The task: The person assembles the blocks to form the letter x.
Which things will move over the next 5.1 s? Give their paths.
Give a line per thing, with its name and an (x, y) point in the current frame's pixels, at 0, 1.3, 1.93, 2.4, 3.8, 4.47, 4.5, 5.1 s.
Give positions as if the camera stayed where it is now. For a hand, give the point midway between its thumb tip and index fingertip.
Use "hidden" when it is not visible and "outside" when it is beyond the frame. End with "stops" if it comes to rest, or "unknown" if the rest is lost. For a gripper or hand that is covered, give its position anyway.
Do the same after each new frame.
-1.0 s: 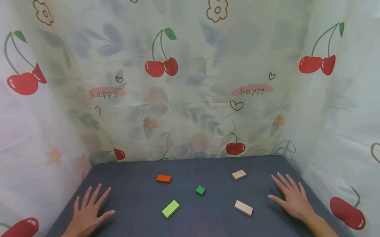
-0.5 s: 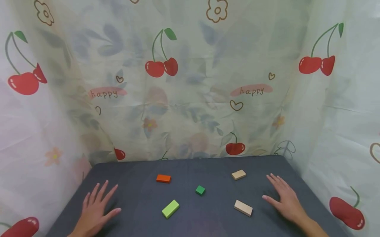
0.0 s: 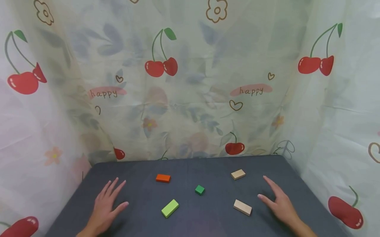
left hand: (130, 188) (155, 179) (173, 183) (179, 182) (196, 183) (199, 184) stops
right hand: (258, 183) (250, 179) (242, 183) (237, 186) (236, 201) (236, 203) (236, 203) (233, 200)

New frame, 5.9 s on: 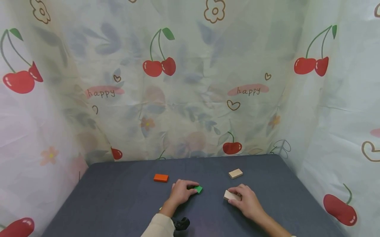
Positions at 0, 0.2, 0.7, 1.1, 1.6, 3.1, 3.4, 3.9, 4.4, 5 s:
pale wooden block: (232, 197) (231, 196) (228, 194) (225, 193) (221, 193) (208, 194) stops
left hand: (198, 185) (198, 185) (198, 184) (198, 184) (198, 185) (198, 184) (198, 184) (198, 184) (195, 181) (189, 184)
right hand: (227, 193) (226, 192) (223, 190) (220, 189) (216, 189) (204, 191) (203, 191) (203, 190) (202, 186) (200, 184)

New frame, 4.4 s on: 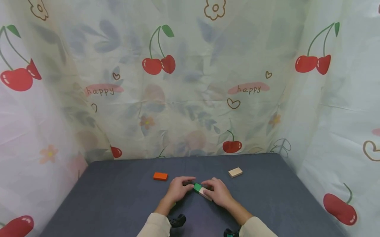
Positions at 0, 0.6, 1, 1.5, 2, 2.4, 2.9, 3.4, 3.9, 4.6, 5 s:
lime green block: (173, 206) (173, 206) (173, 206) (173, 206) (173, 206) (172, 207) (173, 208) (174, 207) (176, 205) (178, 201) (179, 199)
left hand: (195, 180) (188, 183) (185, 187) (182, 193) (178, 197) (178, 199) (176, 201) (177, 201) (178, 198) (179, 191) (179, 189)

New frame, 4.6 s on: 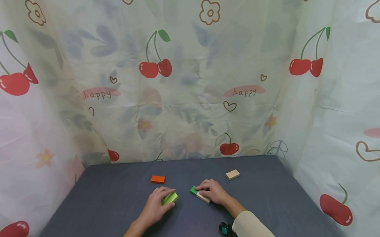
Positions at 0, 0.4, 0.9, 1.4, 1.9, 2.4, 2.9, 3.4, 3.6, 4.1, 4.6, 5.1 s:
lime green block: (169, 200) (171, 198) (173, 196) (176, 195) (180, 196) (184, 196) (186, 197) (188, 197) stops
left hand: (176, 194) (177, 192) (178, 191) (182, 189) (185, 189) (189, 190) (191, 191) (193, 192) (194, 192) (194, 191) (194, 191) (194, 188)

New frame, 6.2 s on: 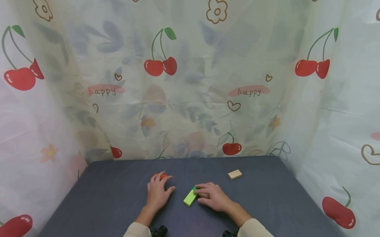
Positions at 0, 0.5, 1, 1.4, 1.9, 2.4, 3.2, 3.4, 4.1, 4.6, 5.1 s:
orange block: (160, 176) (160, 176) (160, 176) (160, 176) (160, 176) (162, 178) (161, 179) (161, 179) (162, 178) (167, 178) (169, 180)
left hand: (174, 179) (169, 179) (166, 178) (165, 177) (165, 177) (165, 176) (164, 176) (164, 176) (165, 176) (169, 176) (172, 177)

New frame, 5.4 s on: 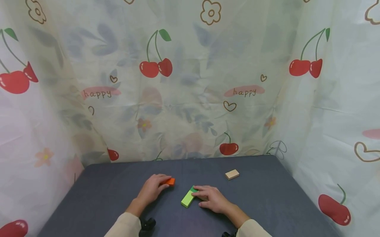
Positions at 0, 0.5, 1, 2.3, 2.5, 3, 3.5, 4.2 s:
orange block: (169, 182) (174, 182) (177, 183) (185, 186) stops
left hand: (172, 178) (177, 179) (180, 180) (187, 183) (187, 183) (189, 184) (190, 185) (190, 190)

